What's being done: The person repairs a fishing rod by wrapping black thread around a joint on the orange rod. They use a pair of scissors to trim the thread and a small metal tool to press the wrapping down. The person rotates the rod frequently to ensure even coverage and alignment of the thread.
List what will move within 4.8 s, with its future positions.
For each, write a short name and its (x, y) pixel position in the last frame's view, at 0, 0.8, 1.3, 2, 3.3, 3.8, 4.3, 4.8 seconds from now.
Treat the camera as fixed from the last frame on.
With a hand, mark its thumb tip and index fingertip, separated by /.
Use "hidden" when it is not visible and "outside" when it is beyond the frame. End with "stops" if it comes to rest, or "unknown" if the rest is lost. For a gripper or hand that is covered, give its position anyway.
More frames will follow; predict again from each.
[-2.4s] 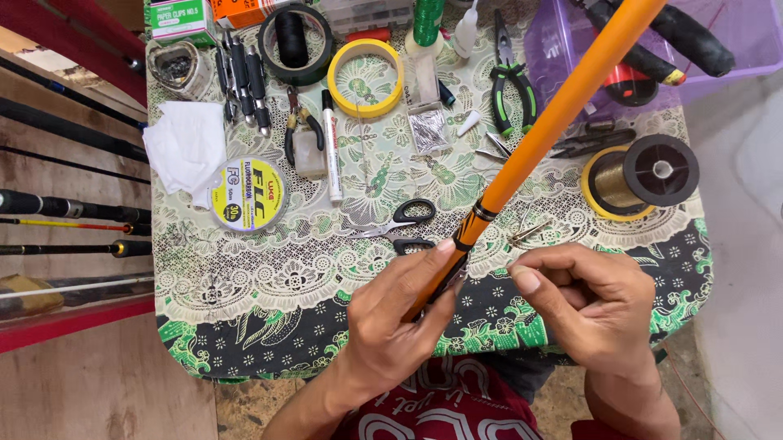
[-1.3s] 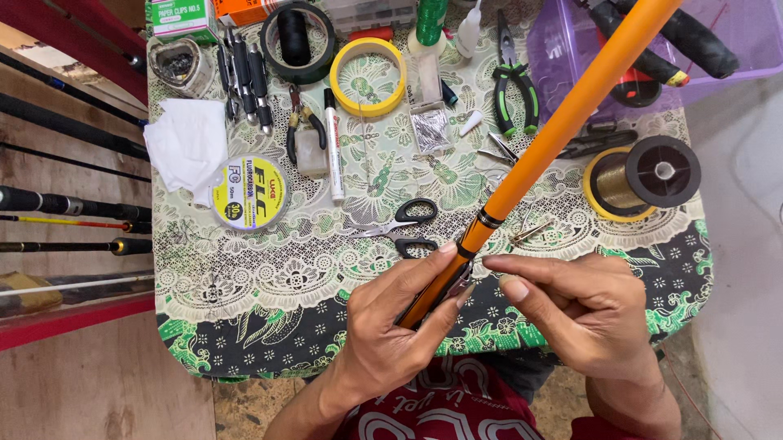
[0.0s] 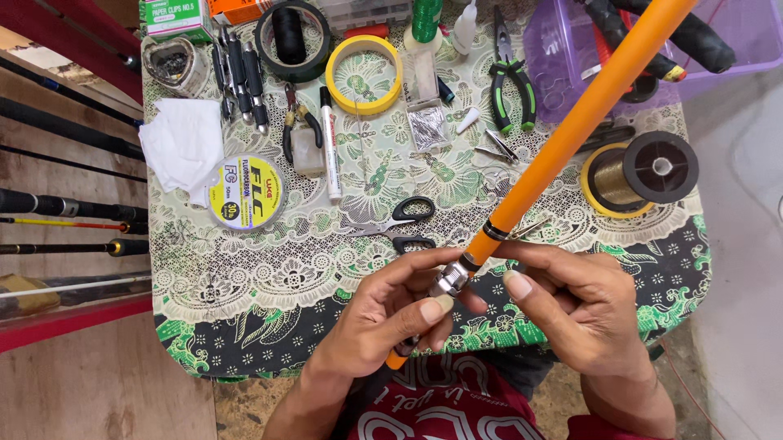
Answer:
orange fishing rod: (515, 204) (511, 207) (507, 197) (502, 202) (481, 200) (489, 209) (504, 223) (500, 217)
left hand: (439, 306)/(462, 253) (453, 307)/(462, 247) (462, 298)/(440, 258) (462, 293)/(446, 246) (454, 314)/(433, 273) (454, 321)/(445, 267) (448, 319)/(443, 280) (456, 309)/(435, 262)
right hand: (511, 278)/(491, 247) (504, 283)/(506, 288) (511, 281)/(512, 286) (522, 284)/(522, 287) (534, 289)/(536, 292) (535, 294)/(538, 298) (534, 294)/(536, 294) (529, 292)/(531, 298)

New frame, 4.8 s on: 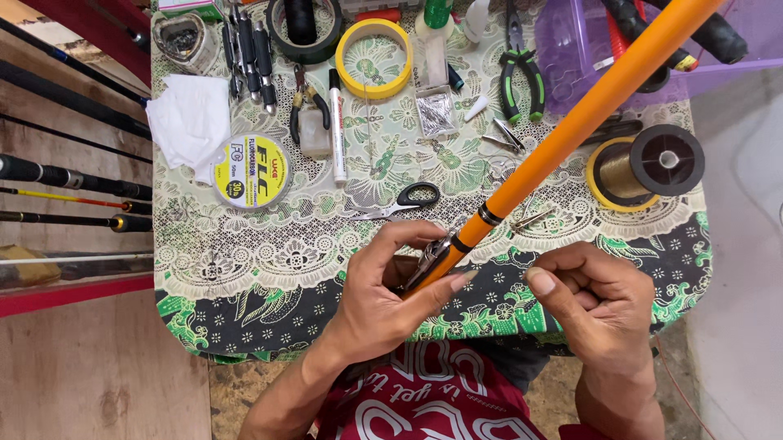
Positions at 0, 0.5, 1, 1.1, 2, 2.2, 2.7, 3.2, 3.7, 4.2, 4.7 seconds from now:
orange fishing rod: (511, 192) (521, 204) (523, 207) (523, 208) (503, 190) (493, 183) (498, 188) (505, 194) (501, 189) (508, 195) (519, 212)
left hand: (463, 283)/(444, 235) (462, 288)/(459, 239) (467, 296)/(456, 248) (471, 302)/(452, 253) (464, 295)/(442, 258) (461, 290)/(432, 251) (455, 294)/(442, 257) (446, 288)/(453, 245) (450, 286)/(442, 248) (457, 282)/(458, 260) (472, 272)/(453, 271)
right hand: (535, 272)/(536, 278) (529, 273)/(530, 278) (529, 276)/(532, 281) (527, 277)/(530, 286) (530, 278)/(533, 283) (525, 290)/(526, 297) (529, 274)/(531, 278) (527, 276)/(529, 282) (522, 275)/(524, 281) (511, 271)/(515, 280) (502, 274)/(503, 276)

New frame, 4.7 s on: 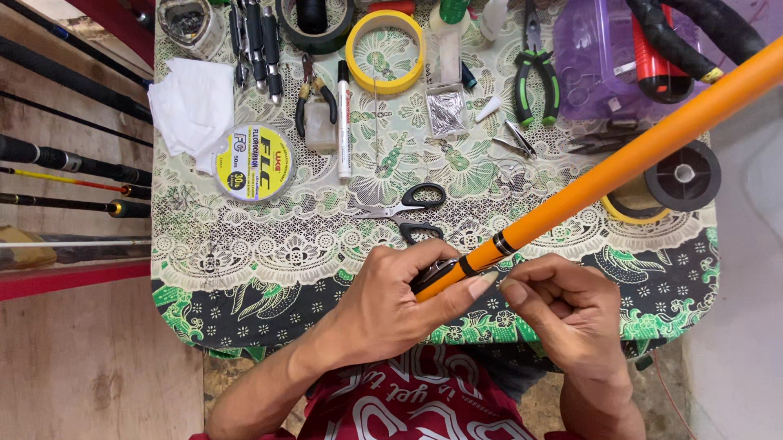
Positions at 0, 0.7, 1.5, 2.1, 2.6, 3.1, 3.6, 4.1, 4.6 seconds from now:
orange fishing rod: (532, 226) (567, 225) (607, 225) (517, 229) (525, 232) (529, 221) (535, 223) stops
metal nail clipper: hidden hidden hidden hidden hidden (597, 279) (509, 283) (502, 281) (501, 281)
left hand: (479, 286)/(459, 282) (468, 284)/(435, 268) (472, 288)/(440, 281) (459, 278)/(435, 257) (464, 284)/(437, 256) (466, 271)/(435, 252) (472, 266)/(435, 254) (474, 264)/(434, 263) (474, 264)/(437, 263)
right hand: (508, 286)/(509, 288) (458, 294)/(459, 260) (485, 265)/(478, 276) (588, 227)/(600, 213) (547, 229)/(553, 242) (608, 303)/(615, 286) (498, 310)/(556, 290) (492, 309)/(547, 285) (498, 309)/(548, 289)

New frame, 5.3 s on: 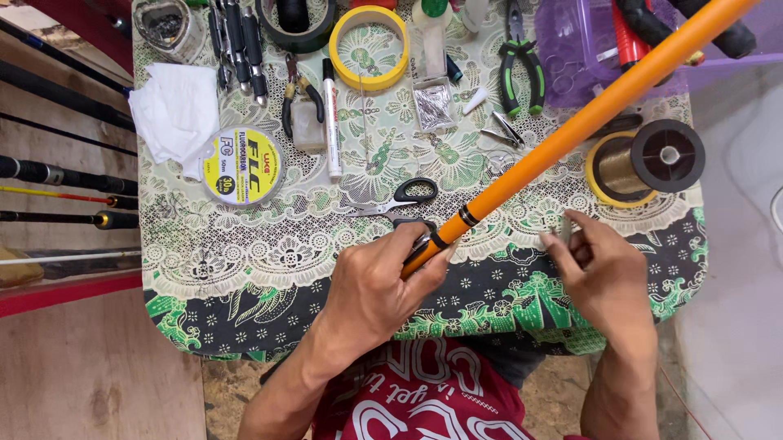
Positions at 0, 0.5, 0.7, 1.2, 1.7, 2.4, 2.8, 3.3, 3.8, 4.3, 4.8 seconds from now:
left hand: (448, 256)/(427, 242) (457, 256)/(429, 232) (452, 253)/(427, 233) (452, 259)/(432, 241) (453, 257)/(445, 247) (427, 255)/(444, 238) (433, 262)/(443, 239) (431, 262)/(446, 240) (430, 266)/(445, 237) (436, 260)/(447, 241) (434, 258)/(445, 240)
right hand: (547, 240)/(569, 211) (482, 290)/(455, 268) (487, 271)/(474, 259) (491, 266)/(474, 240) (500, 257)/(492, 258) stops

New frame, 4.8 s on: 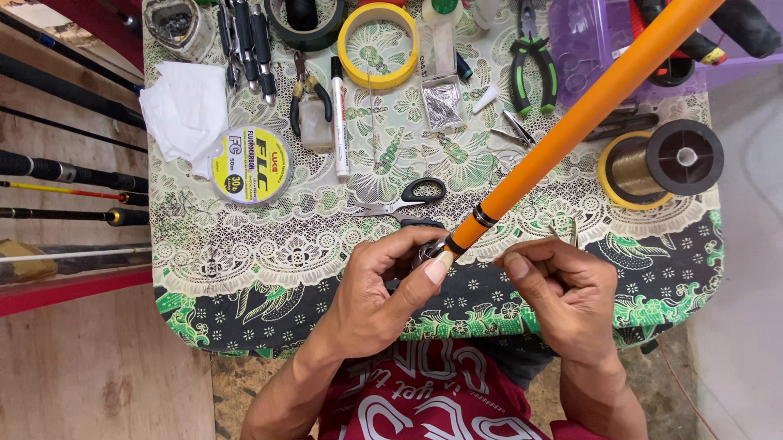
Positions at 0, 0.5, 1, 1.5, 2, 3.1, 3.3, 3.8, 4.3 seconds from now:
orange fishing rod: (505, 193) (504, 193) (503, 192) (501, 191) (503, 195) (502, 223) (496, 233) (515, 242) (579, 233)
metal nail clipper: (565, 232) (565, 232) (565, 232) (565, 232) (565, 232) (565, 232) (565, 232) (574, 242) (649, 342)
left hand: (441, 265)/(453, 246) (439, 265)/(451, 243) (437, 264)/(450, 239) (440, 274)/(449, 246) (467, 281)/(444, 244) (445, 281)/(438, 246) (435, 286)/(424, 249) (437, 290)/(411, 269) (487, 276)/(438, 259)
right hand: (510, 259)/(502, 262) (511, 259)/(503, 260) (511, 258)/(503, 259) (510, 261)/(503, 264) (512, 263)/(503, 266) (486, 282)/(483, 284) (495, 279)/(494, 255) (555, 240)/(576, 238) (655, 360)/(720, 287)

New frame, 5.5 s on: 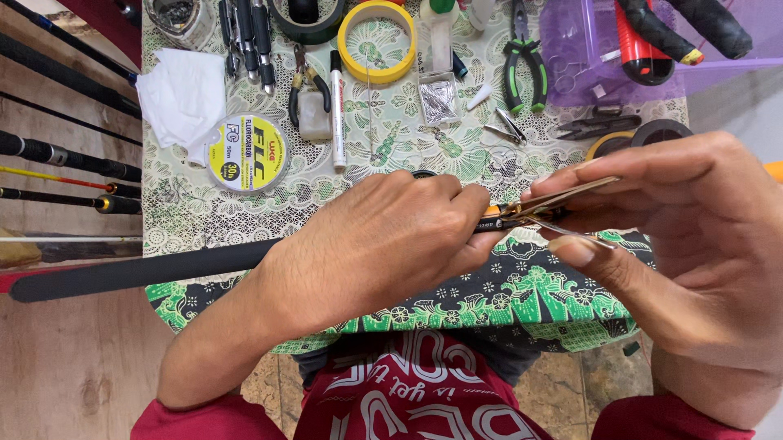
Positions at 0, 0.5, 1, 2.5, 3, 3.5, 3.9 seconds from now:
orange fishing rod: (494, 215) (496, 212) (494, 209) (540, 179) (541, 188) stops
metal nail clipper: (555, 209) (560, 207) (562, 191) (583, 239) (550, 227) stops
left hand: (495, 246)/(453, 223) (497, 238)/(455, 219) (496, 233)/(458, 213) (475, 221)/(442, 200) (472, 193)/(447, 216) (471, 193)/(450, 215) (458, 191)/(450, 210)
right hand: (555, 242)/(604, 172) (561, 234)/(609, 179) (553, 220)/(610, 158) (576, 276)/(654, 219) (538, 263)/(614, 215) (541, 262)/(609, 214) (546, 263)/(610, 214)

